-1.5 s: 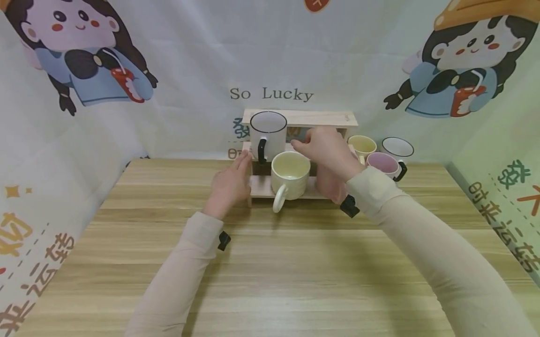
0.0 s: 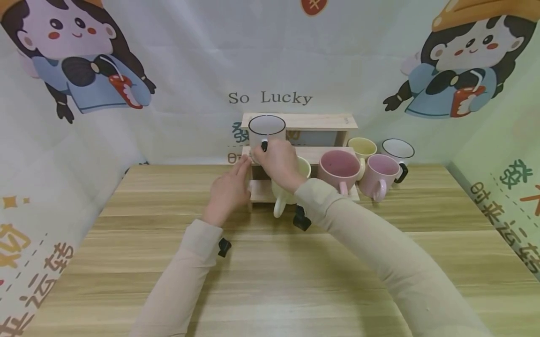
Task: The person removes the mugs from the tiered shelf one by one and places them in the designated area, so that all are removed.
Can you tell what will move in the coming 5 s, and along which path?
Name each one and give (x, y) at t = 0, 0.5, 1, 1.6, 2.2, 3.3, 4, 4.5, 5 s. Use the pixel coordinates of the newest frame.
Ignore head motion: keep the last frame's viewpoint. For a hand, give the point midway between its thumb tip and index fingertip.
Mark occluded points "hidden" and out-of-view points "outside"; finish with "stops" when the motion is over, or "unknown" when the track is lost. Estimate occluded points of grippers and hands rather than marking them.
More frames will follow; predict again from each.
white mug with black rim and handle: (267, 137) (262, 138) (273, 129) (297, 128) (346, 130) (432, 153) (437, 172) (427, 180) (421, 179)
right hand: (258, 153) (264, 145) (276, 142) (299, 140) (346, 144) (424, 165) (426, 181) (418, 187) (413, 186)

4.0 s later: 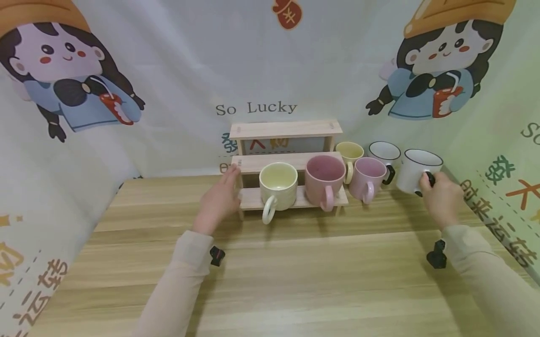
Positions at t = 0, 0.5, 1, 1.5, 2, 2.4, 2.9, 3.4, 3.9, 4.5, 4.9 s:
white mug with black rim and handle: (419, 171) (408, 179) (401, 178) (398, 179) (399, 175) stops
right hand: (412, 181) (405, 187) (400, 187) (395, 191) (394, 190) (382, 189) (368, 189) (350, 190) (331, 191) (321, 196) (328, 198)

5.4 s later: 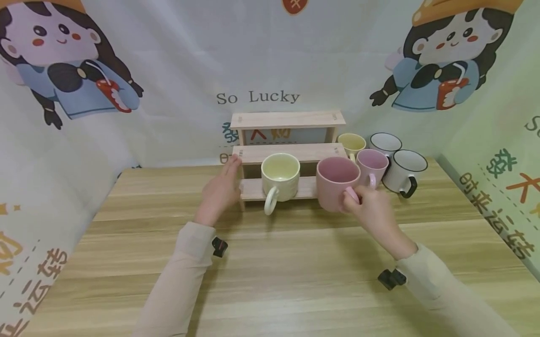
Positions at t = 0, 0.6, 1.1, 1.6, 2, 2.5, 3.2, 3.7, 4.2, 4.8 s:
large pink mug: (337, 183) (368, 185) (390, 190) (396, 191) (394, 192) (388, 191) stops
right hand: (339, 199) (368, 202) (387, 207) (392, 206) (390, 205) (382, 205) (381, 207) (367, 204) (336, 202) (314, 192)

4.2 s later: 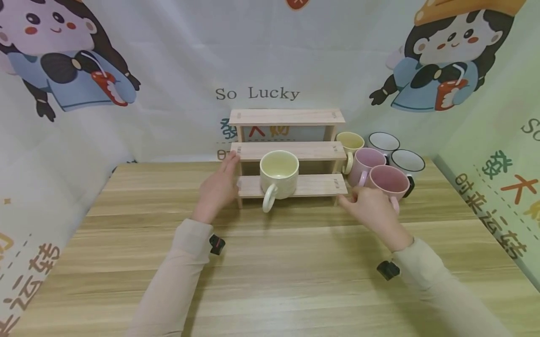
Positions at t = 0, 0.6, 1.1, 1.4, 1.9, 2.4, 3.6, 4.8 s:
large cream mug: (278, 174) (278, 174) (278, 174) (278, 174) (281, 174) (286, 174) (307, 178) (427, 168)
right hand: (335, 200) (312, 190) (281, 197) (266, 204) (271, 205) (294, 198) (316, 196) (429, 193)

